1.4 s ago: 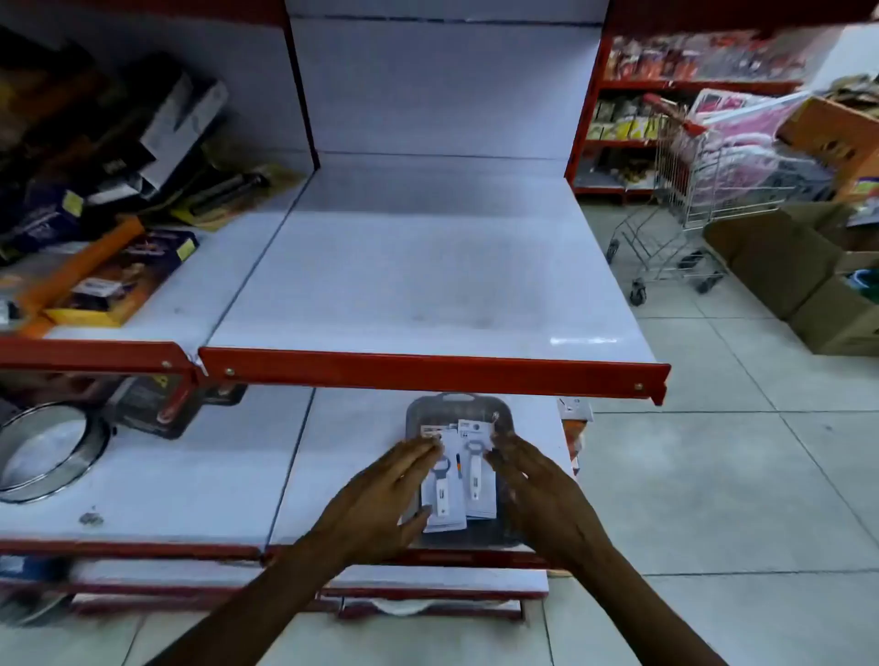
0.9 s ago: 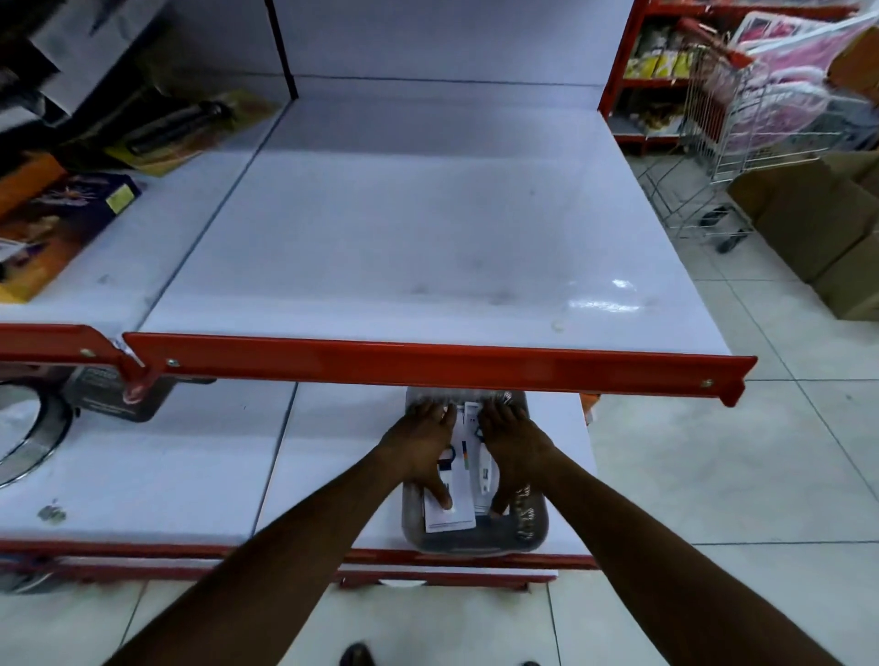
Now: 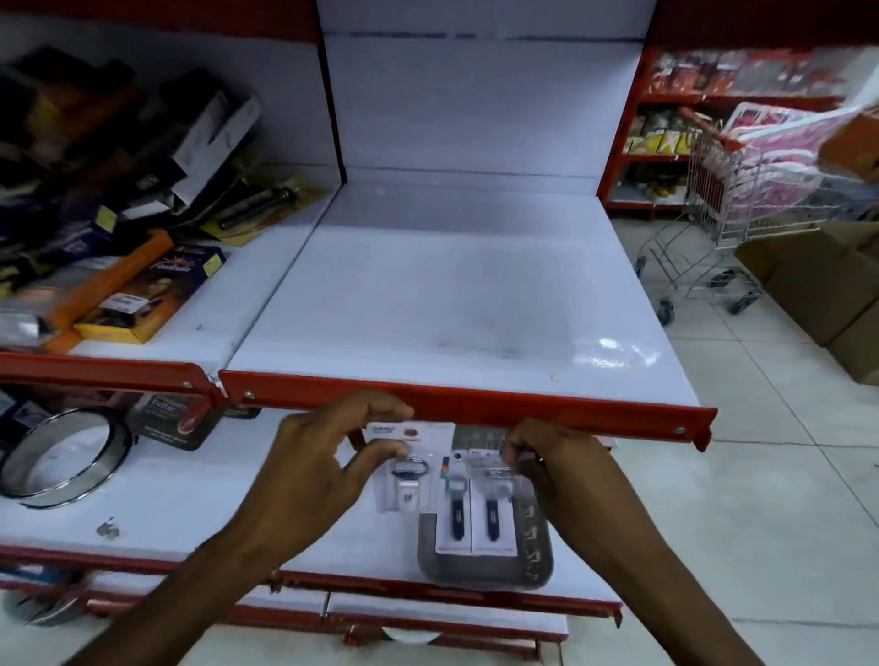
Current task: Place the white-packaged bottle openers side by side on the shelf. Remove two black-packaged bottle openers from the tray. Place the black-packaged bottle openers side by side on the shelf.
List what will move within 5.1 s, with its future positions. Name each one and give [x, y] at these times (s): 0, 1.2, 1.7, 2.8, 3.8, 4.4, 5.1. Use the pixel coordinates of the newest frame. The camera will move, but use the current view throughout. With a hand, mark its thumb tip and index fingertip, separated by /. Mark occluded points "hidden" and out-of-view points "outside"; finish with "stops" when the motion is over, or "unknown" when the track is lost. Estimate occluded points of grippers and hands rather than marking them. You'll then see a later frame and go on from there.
white-handled bottle opener pack: [408, 470] [397, 316] [406, 332] [424, 324] stops
white-handled bottle opener pack: [494, 467] [489, 325] [474, 336] stops
black-handled bottle opener pack: [456, 505] [456, 505] [456, 505] [456, 505] [461, 496] [497, 386] [536, 323]
black-handled bottle opener pack: [493, 509] [493, 509] [493, 509] [493, 509] [504, 495] [635, 375] [607, 327]
left hand: [410, 451]/[417, 418] [399, 343]/[416, 291] [408, 372]/[426, 311] [420, 514]/[428, 475] [462, 517]/[465, 432] [483, 377]/[445, 317] [536, 285]/[505, 246]
right hand: [523, 454]/[506, 465] [476, 326]/[480, 296] [461, 348]/[463, 311] [534, 499]/[528, 468] [498, 505]/[495, 441] [654, 348]/[630, 328] [601, 269]/[581, 256]

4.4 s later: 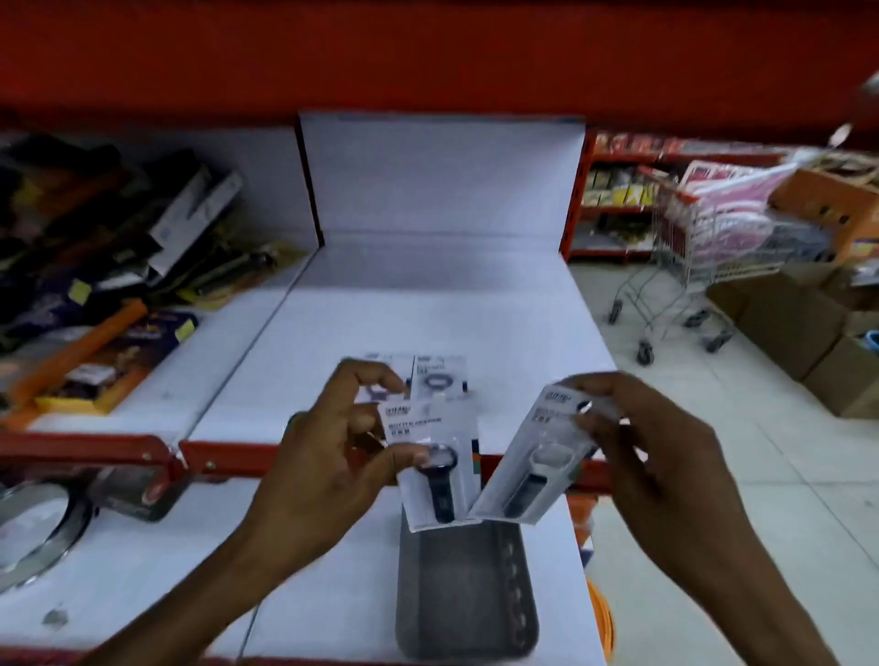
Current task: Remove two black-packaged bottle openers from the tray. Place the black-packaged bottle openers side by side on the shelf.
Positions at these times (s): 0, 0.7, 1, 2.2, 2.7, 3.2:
white-handled bottle opener pack: [383, 383] [383, 383] [383, 383] [383, 383] [380, 413] [385, 406]
black-handled bottle opener pack: [434, 463] [496, 384] [497, 392] [501, 406] stops
black-handled bottle opener pack: [540, 457] [557, 387] [560, 395] [561, 409] [552, 406] hidden
left hand: [434, 447]/[396, 389] [498, 346]/[469, 310] [501, 400]/[493, 342] [501, 435]/[505, 369] [462, 423]/[461, 357] [416, 429]/[414, 360]
right hand: [593, 414]/[563, 398] [558, 329]/[540, 317] [546, 382]/[539, 353] [544, 403]/[539, 377] [517, 405]/[511, 371] [510, 402]/[501, 371]

